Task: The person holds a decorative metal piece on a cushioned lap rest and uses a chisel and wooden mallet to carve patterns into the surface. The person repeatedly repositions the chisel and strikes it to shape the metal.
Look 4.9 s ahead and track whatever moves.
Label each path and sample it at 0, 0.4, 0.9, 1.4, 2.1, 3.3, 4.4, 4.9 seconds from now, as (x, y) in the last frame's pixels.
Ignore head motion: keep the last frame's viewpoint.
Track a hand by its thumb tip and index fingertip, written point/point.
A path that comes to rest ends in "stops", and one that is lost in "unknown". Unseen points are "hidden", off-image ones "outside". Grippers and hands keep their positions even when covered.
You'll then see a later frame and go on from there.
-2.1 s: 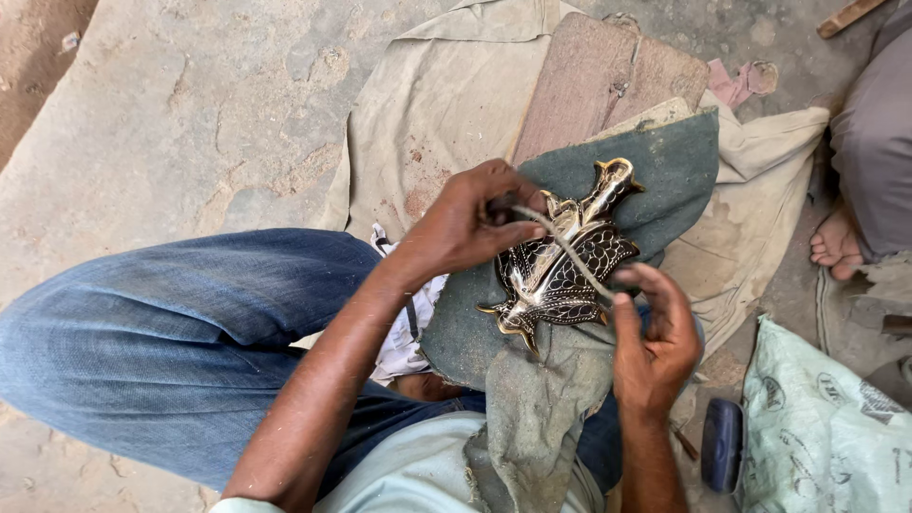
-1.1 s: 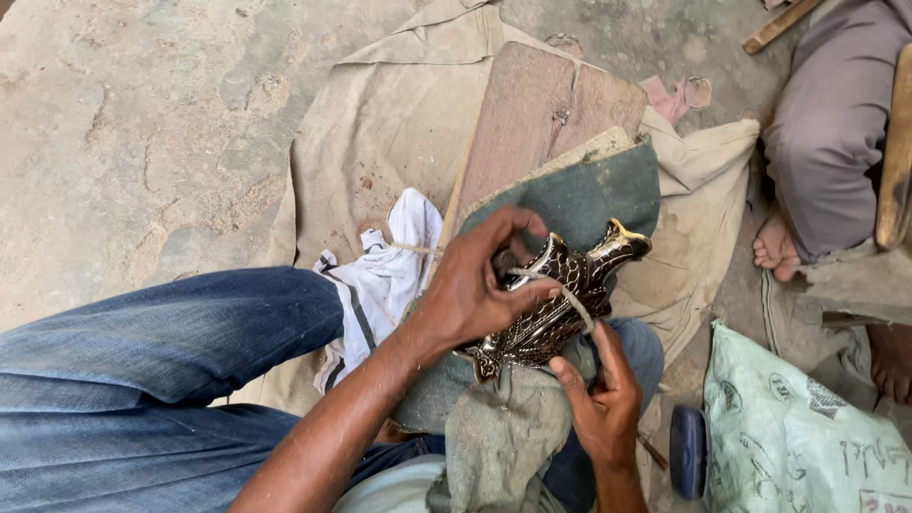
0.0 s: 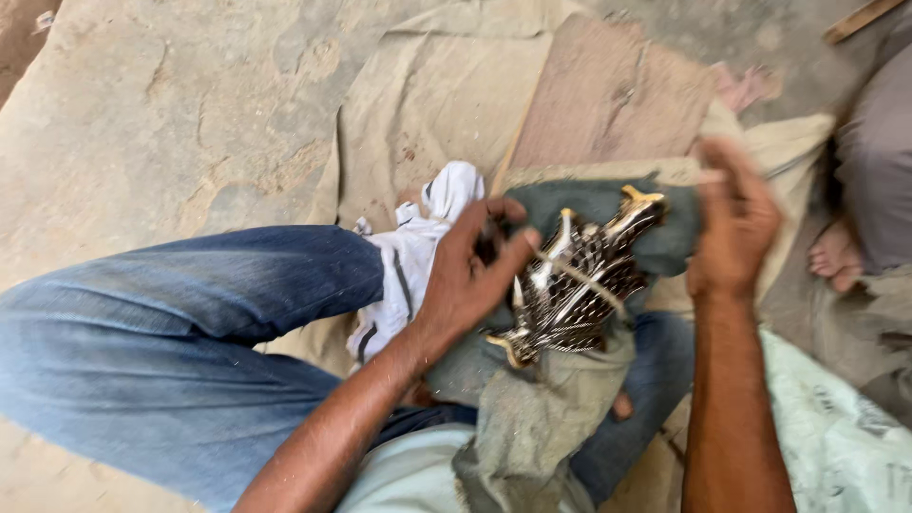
small dark metal chisel: (493, 235) (481, 247) (528, 232) (536, 222) (527, 222) (573, 223) (568, 240) (566, 245)
wooden stick mallet: hidden hidden (784, 378) outside (635, 124) outside (772, 200) (827, 143)
dark green cloth pad: (570, 214) (537, 213) stops
left hand: (531, 244)/(515, 214) (474, 264)/(484, 238) (529, 262)/(537, 218) (548, 258)/(529, 207) (552, 257)/(529, 223) (569, 266)/(567, 205) (570, 279)/(565, 224) (566, 280)/(563, 233)
right hand: (700, 187)/(713, 153) (589, 328)/(596, 309) (761, 408)/(793, 364) (836, 307)/(855, 256) (766, 189)/(708, 117) (885, 238)/(907, 204) (879, 274)/(850, 207) (888, 290)/(846, 232)

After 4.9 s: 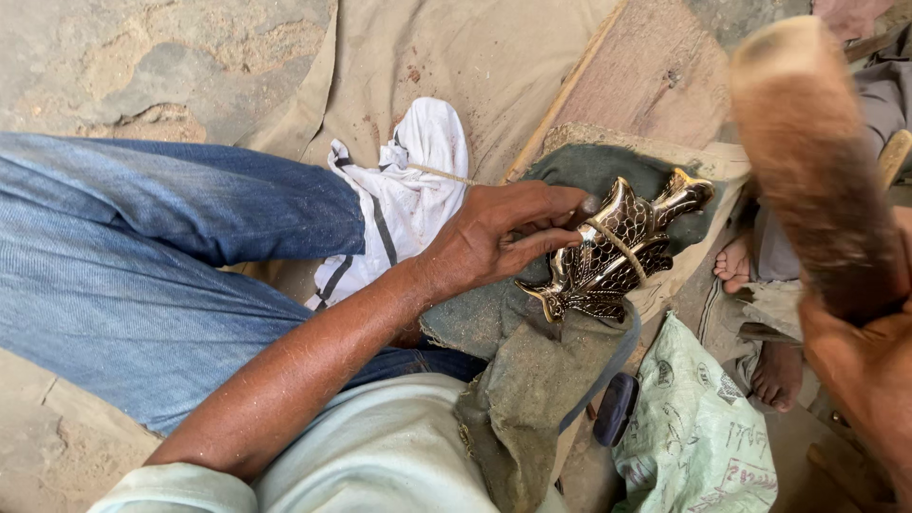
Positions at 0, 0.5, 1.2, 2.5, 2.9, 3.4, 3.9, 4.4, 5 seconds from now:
small dark metal chisel: (583, 211) hidden hidden hidden (557, 229) (546, 227) (544, 230) (545, 241) (551, 239)
wooden stick mallet: (812, 171) (713, 238) (707, 234) (687, 254) (727, 216) (727, 199) (692, 237) (694, 251) (669, 271)
left hand: (573, 245)/(585, 199) (573, 244)/(580, 197) (569, 250)/(575, 206) (561, 256)/(557, 223) (560, 257)/(554, 217) (554, 256)/(545, 220) (552, 261)/(545, 229) (552, 264)/(543, 237) (550, 275)/(552, 249)
right hand: (813, 298)/(804, 248) (788, 286)/(771, 235) (820, 297)/(792, 250) (784, 303)/(777, 255) (772, 306)/(780, 242) (780, 310)/(772, 248) (774, 324)/(779, 262) (768, 333)/(782, 279) (761, 341)/(769, 292)

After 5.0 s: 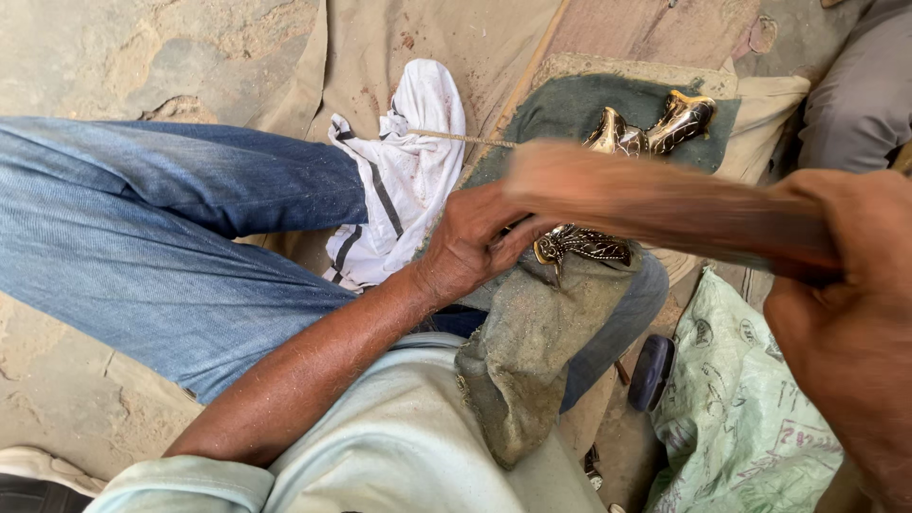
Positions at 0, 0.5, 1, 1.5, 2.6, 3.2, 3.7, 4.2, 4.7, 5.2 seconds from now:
small dark metal chisel: (552, 187) (557, 184) (538, 162) (519, 139) (558, 167) (560, 166) (570, 175) (562, 200) stops
wooden stick mallet: (681, 207) (875, 170) (694, 203) (785, 125) (718, 144) (735, 114) (726, 137) (689, 191) (695, 174) (760, 144)
left hand: (556, 225)/(555, 197) (564, 221)/(557, 179) (564, 224)/(561, 186) (549, 184)/(540, 155) (570, 200)/(556, 164) (575, 204)/(563, 162) (576, 210)/(565, 166) (571, 220)/(558, 183) (572, 223)/(563, 176) (571, 229)/(559, 185)
right hand: (790, 271)/(792, 214) (804, 249)/(805, 205) (814, 241)/(816, 207) (781, 222)/(791, 208) (799, 198)/(805, 159) (816, 212)/(818, 158) (816, 200)/(809, 142) (821, 248)/(797, 194) (807, 255)/(807, 192) (809, 252)/(811, 200)

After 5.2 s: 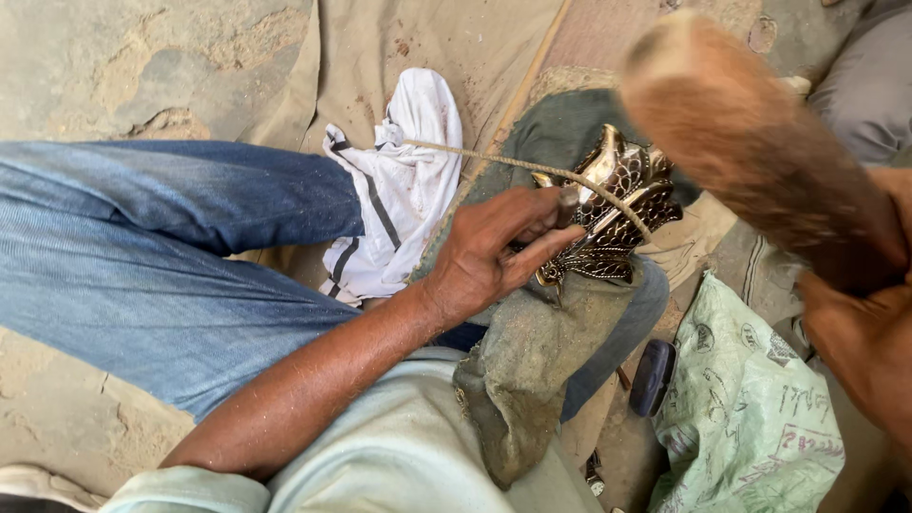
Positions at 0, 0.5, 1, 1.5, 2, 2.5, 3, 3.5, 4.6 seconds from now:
small dark metal chisel: (566, 207) (567, 205) (569, 204) (570, 203) (494, 128) (551, 140) (567, 148) (571, 154) (580, 151)
wooden stick mallet: (762, 154) (708, 227) (704, 213) (737, 179) (773, 346) (794, 275) (712, 111) (707, 114) (724, 87)
left hand: (571, 241)/(559, 197) (572, 244)/(559, 214) (574, 245)/(564, 203) (571, 245)/(571, 201) (520, 172)/(510, 136) (562, 174)/(540, 150) (568, 190)/(567, 142) (569, 197)/(564, 154) (578, 192)/(579, 144)
right hand: (813, 264)/(815, 212) (828, 297)/(824, 232) (831, 284)/(819, 227) (815, 252)/(809, 204) (670, 297)/(723, 294) (743, 264)/(783, 241) (751, 181)/(754, 148) (736, 187)/(741, 155) (739, 180)/(745, 145)

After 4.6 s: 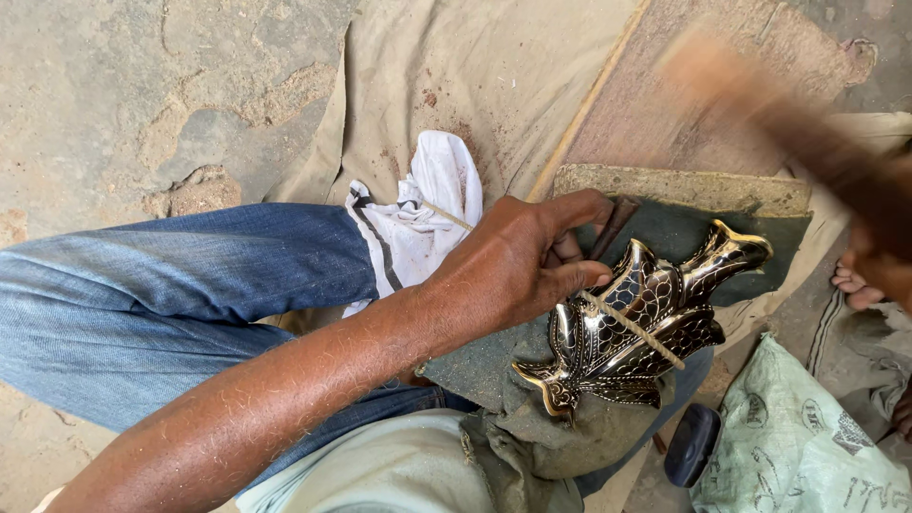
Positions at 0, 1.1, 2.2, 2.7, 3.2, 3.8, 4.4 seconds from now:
small dark metal chisel: (610, 232) (620, 230) (627, 229) (641, 248) (635, 261) (614, 261) (565, 248)
wooden stick mallet: (798, 135) hidden hidden hidden (894, 234) (857, 297) (810, 495)
left hand: (605, 279)/(610, 222) (614, 276)/(623, 216) (621, 276)/(637, 210) (630, 291)/(653, 225) (647, 299)/(682, 226) (605, 295)/(626, 239) (524, 268)/(555, 239)
right hand: (809, 243)/(820, 204) (820, 274)/(836, 232) (828, 281)/(851, 235) (832, 267)/(856, 219) (863, 298)/(896, 246) (858, 410)/(909, 365) (621, 382)/(666, 381)

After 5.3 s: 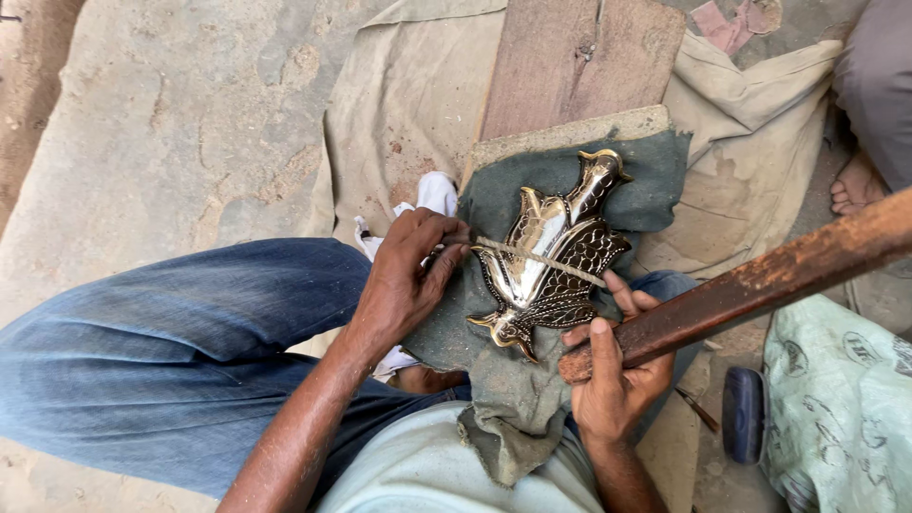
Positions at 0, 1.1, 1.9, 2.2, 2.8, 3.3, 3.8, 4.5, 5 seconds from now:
small dark metal chisel: (449, 239) (470, 213) (645, 188) (690, 197) (680, 198) (671, 193) (674, 193) (701, 220) (702, 254)
wooden stick mallet: (755, 288) (679, 339) (872, 326) outside (883, 284) (818, 254) (902, 268) (860, 295) (848, 350)
thin beige rope: (542, 259) (523, 309) stops
left hand: (467, 252)/(467, 231) (486, 244)/(494, 229) (633, 229)/(651, 174) (664, 236)/(692, 180) (651, 235)/(697, 172) (643, 233)/(685, 161) (646, 234)/(688, 166) (662, 251)/(710, 196) (658, 277)/(721, 237)
right hand: (602, 324)/(641, 293) (632, 365)/(641, 359) (740, 339)/(779, 316) (768, 338)/(818, 311) (769, 335)/(801, 302) (818, 341)/(842, 319) (821, 310)/(860, 275) (787, 341)/(825, 308) (762, 398)/(795, 373)

